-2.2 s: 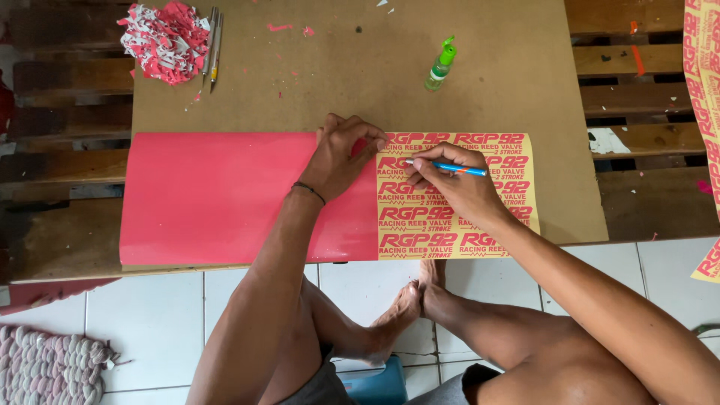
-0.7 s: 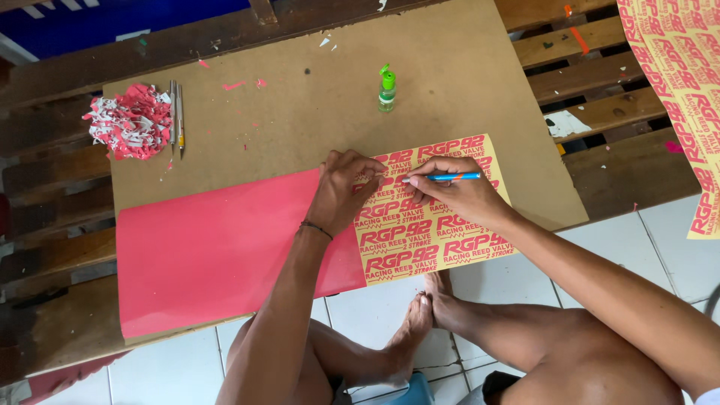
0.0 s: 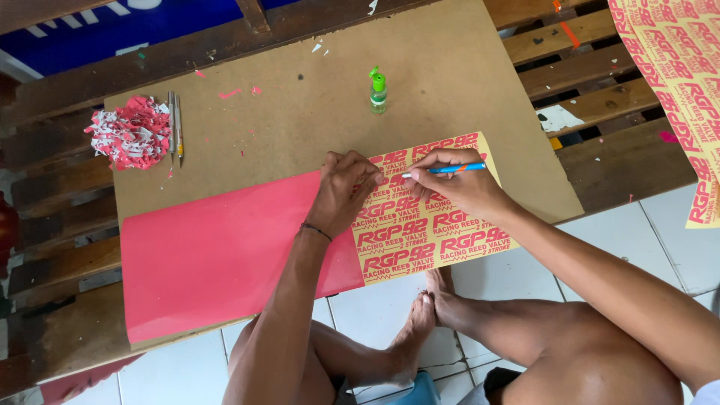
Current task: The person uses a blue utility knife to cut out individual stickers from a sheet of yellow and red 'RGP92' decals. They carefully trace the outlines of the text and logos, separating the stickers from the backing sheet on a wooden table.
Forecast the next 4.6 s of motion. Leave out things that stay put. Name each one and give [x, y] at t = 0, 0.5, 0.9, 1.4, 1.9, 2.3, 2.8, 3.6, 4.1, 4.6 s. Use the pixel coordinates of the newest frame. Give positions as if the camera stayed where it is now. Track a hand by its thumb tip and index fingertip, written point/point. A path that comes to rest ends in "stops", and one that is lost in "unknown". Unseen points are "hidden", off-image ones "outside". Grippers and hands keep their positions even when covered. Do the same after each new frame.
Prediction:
blue utility knife: [450, 169] [454, 170] [458, 166] [446, 158] [443, 158] [430, 160] [429, 159] [427, 160] [426, 160] [398, 164]
left hand: [383, 176]/[381, 181] [394, 177]/[389, 169] [392, 171]/[388, 172] [380, 162]/[377, 154] [365, 161]/[370, 151] [367, 164]/[371, 151] [367, 163]/[370, 152] [367, 157]/[369, 154] [349, 146]/[350, 148] [343, 167]/[344, 158]
right hand: [414, 180]/[406, 174] [422, 180]/[415, 177] [420, 173]/[414, 169] [413, 159]/[408, 155] [408, 159]/[403, 153] [397, 160]/[392, 156] [394, 162]/[388, 157] [393, 163]/[388, 156] [391, 161]/[385, 155] [367, 169]/[364, 163]

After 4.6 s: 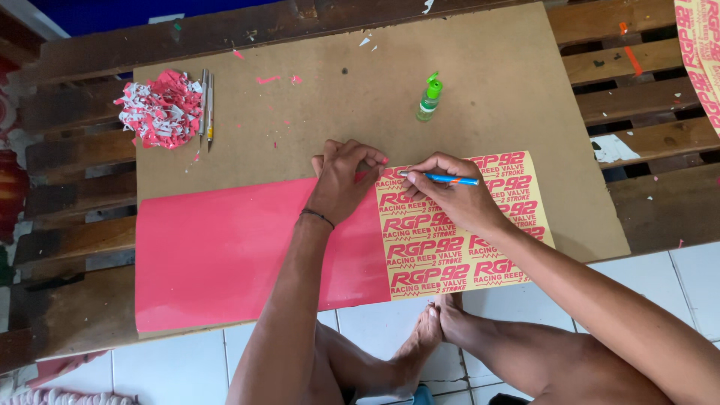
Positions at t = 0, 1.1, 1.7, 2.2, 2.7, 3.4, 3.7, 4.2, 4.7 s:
blue utility knife: [446, 179] [432, 191] [434, 189] [436, 188] [435, 187] [469, 177] [468, 184] stops
left hand: [382, 172]/[384, 163] [371, 178]/[371, 167] [371, 181]/[372, 168] [371, 181]/[370, 169] [372, 181]/[371, 169] [371, 182]/[371, 169] [389, 181]/[390, 169] stops
right hand: [412, 180]/[407, 172] [394, 192]/[389, 186] [395, 190]/[390, 185] [398, 189]/[394, 186] [396, 186]/[391, 183] [422, 173]/[421, 167] [425, 182]/[424, 178] stops

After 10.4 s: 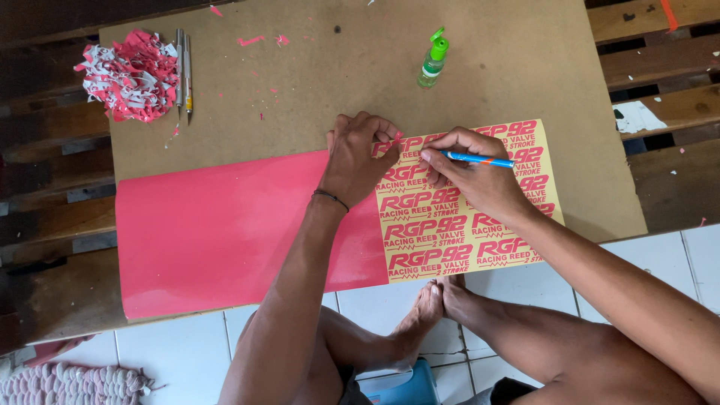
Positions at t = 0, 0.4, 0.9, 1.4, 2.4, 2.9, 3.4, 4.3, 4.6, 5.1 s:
blue utility knife: [474, 159] [468, 160] [474, 159] [482, 151] [470, 157] [472, 158] [472, 179] [476, 177] [478, 178] [445, 184]
left hand: [398, 151]/[394, 140] [395, 146]/[394, 141] [392, 145]/[399, 142] [399, 152]/[405, 148] [396, 146]/[400, 145] [394, 147]/[398, 143] [390, 146]/[399, 144] [395, 173]/[398, 152] [379, 178]/[380, 153] [372, 181]/[371, 156]
right hand: [427, 158]/[424, 151] [427, 161]/[423, 153] [427, 157]/[423, 151] [432, 149]/[428, 151] [425, 160]/[422, 146] [429, 156]/[425, 144] [429, 185]/[426, 180] [430, 185]/[427, 181] [430, 184]/[427, 178] [398, 189]/[398, 183]

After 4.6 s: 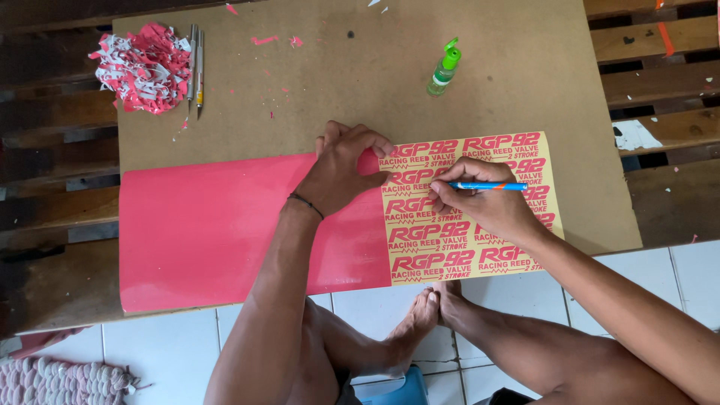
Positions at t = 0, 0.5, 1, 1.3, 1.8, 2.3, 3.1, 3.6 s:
blue utility knife: [484, 186] [452, 189] [452, 191] [446, 191] [451, 192] [481, 205] [487, 206] [477, 207]
left hand: [386, 181]/[388, 157] [378, 184]/[379, 159] [379, 182]/[379, 160] [379, 184]/[379, 160] [379, 184]/[378, 161] [382, 178]/[381, 160] [399, 201]/[395, 167] [399, 201]/[396, 169]
right hand: [436, 190]/[434, 183] [406, 193]/[405, 187] [405, 192]/[404, 187] [401, 194]/[398, 188] [404, 196]/[401, 188] [431, 208]/[429, 201] [433, 209]/[432, 203] [428, 212]/[426, 205]

